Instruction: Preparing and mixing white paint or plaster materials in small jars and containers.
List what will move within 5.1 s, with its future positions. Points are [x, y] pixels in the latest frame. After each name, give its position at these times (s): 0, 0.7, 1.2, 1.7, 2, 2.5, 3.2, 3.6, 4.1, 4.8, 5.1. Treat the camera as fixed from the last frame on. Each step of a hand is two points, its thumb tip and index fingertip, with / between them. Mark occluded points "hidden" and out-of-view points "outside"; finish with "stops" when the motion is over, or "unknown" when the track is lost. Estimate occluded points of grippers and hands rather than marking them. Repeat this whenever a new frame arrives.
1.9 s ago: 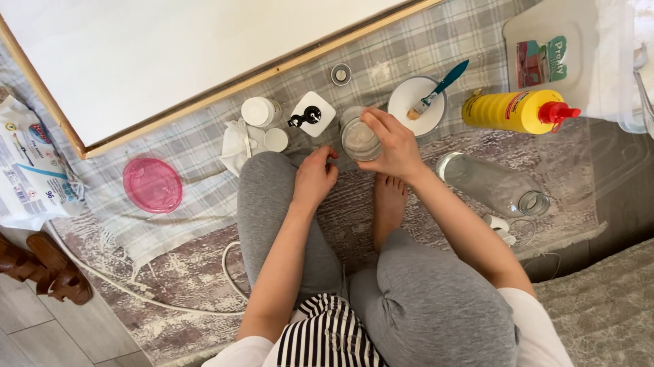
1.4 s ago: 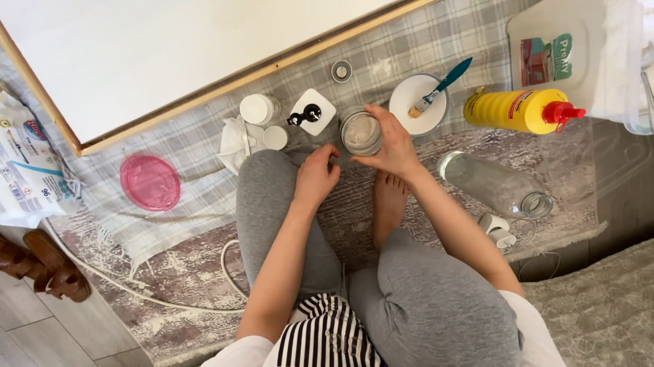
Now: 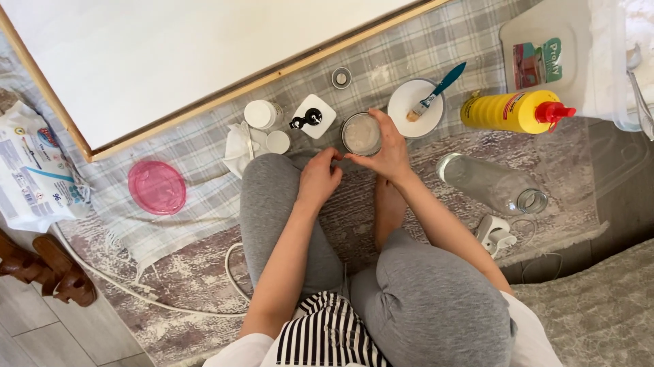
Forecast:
clear glass jar with white mixture: [361, 134] [340, 122] stops
left hand: [337, 167]/[337, 157] [342, 143]/[341, 143] [341, 148]/[344, 147] [429, 151]/[412, 107] [439, 181]/[430, 127] [329, 185]/[327, 174] [254, 184]/[249, 171] [251, 176]/[248, 168] [258, 174]/[256, 168] [175, 155]/[165, 141] outside
right hand: [347, 154]/[371, 110] [359, 152]/[369, 120] [356, 161]/[334, 145] [401, 119]/[421, 85] [436, 114]/[436, 87] [334, 143]/[350, 95] [328, 144]/[342, 97] [324, 142]/[335, 91] [325, 134]/[342, 74] [326, 130]/[341, 64] [326, 131]/[340, 64]

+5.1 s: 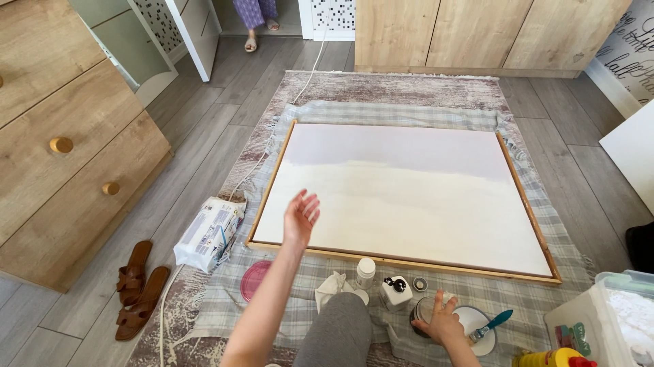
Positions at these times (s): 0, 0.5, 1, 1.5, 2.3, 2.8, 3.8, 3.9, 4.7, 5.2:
white-coated metal jar lid: hidden hidden hidden hidden [203, 75] [322, 144] [427, 264] [429, 270] [434, 281] [307, 274]
left hand: [302, 197]/[307, 189] [271, 130]/[276, 126] [226, 89]/[238, 89] [197, 61]/[216, 60] [172, 73]/[208, 55] [292, 130]/[339, 124] [415, 243]/[441, 256] [415, 247]/[446, 262] [418, 260]/[453, 273] [288, 265]/[317, 259]
right hand: [412, 322]/[441, 287] [410, 319]/[440, 285] [411, 317]/[440, 283] [413, 318]/[443, 285] [413, 317]/[444, 287] [412, 319]/[440, 288] [481, 331]/[478, 325] [476, 328]/[475, 320] [429, 300]/[447, 280] [352, 278]/[354, 275]

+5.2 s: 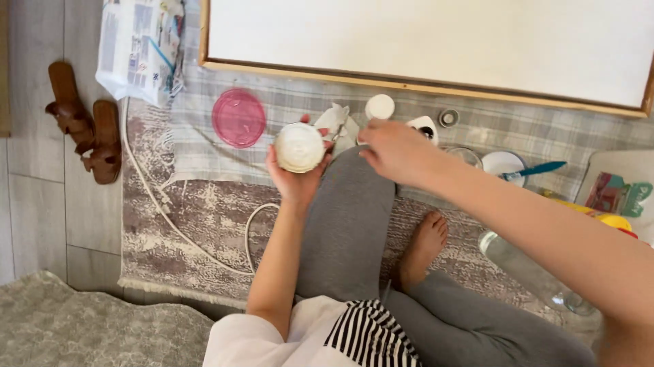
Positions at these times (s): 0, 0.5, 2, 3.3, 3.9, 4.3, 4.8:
white-coated metal jar lid: [299, 148] [269, 168] [276, 135] [276, 123] [283, 127] [287, 126] [281, 121]
crumpled white wet wipe: [337, 125] [349, 130] [286, 114] [317, 138] [277, 122] [286, 138] [279, 153]
left hand: [270, 143]/[309, 119] [246, 169]/[268, 147] [255, 125]/[279, 105] [248, 107]/[283, 96] [258, 111]/[290, 95] [265, 111]/[298, 97] [255, 106]/[294, 95]
right hand: [365, 153]/[367, 143] [332, 145]/[328, 128] [275, 133]/[270, 119] [312, 118]/[303, 111] [286, 133]/[286, 112] [287, 125]/[280, 117] [286, 147]/[268, 140]

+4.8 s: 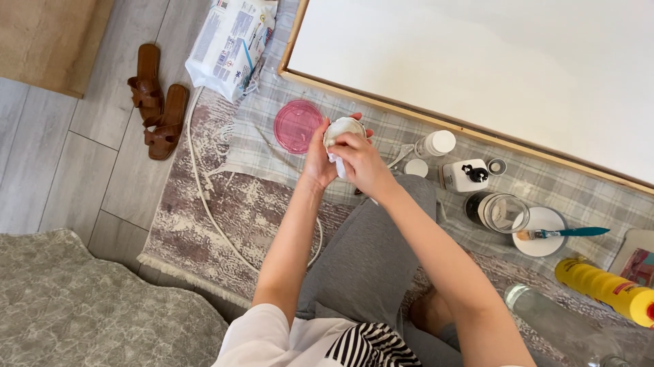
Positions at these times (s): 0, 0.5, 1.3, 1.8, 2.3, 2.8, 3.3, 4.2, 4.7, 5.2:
white-coated metal jar lid: [344, 136] [342, 133] [331, 136] [333, 136] [340, 133] [339, 137] [340, 139] [332, 136] stops
crumpled white wet wipe: [338, 163] [331, 129] [352, 186] [350, 182] [348, 173] [385, 161] [346, 142] [349, 180] stops
left hand: [326, 117]/[362, 116] [319, 119]/[353, 111] [311, 127]/[336, 111] [310, 128]/[337, 114] [317, 126]/[346, 113] [311, 123]/[346, 110] [317, 126]/[346, 112] [310, 130]/[335, 114] stops
right hand: [344, 159]/[331, 150] [340, 148]/[331, 130] [344, 142]/[347, 133] [340, 153]/[342, 151] [342, 148]/[336, 140] [386, 138]/[382, 125] [357, 148]/[351, 133] [337, 148]/[345, 142] [336, 154]/[345, 149] [338, 153]/[347, 150]

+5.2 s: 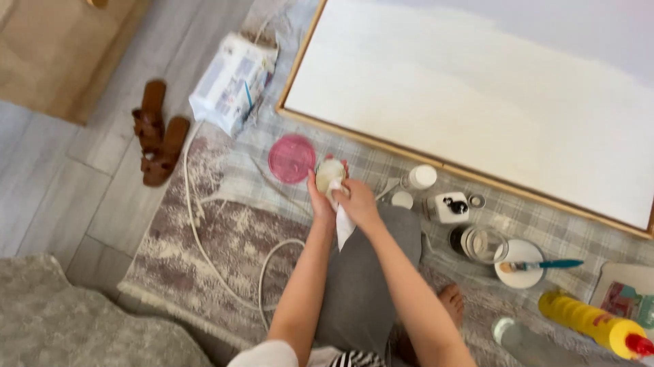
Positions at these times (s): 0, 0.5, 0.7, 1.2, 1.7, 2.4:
white-coated metal jar lid: [330, 176] [333, 170] [334, 171] [332, 172] [334, 177] [300, 182]
crumpled white wet wipe: [341, 214] [375, 194] [373, 196] [373, 195] [373, 196] [378, 198]
left hand: [309, 167]/[331, 153] [305, 161]/[334, 144] [305, 162]/[335, 145] [306, 163]/[334, 147] [307, 170]/[337, 153] [278, 181]/[294, 166]
right hand: [334, 189]/[342, 187] [379, 178]/[375, 168] [380, 179]/[374, 168] [382, 179]/[375, 168] [383, 181]/[379, 172] [388, 184]/[382, 172]

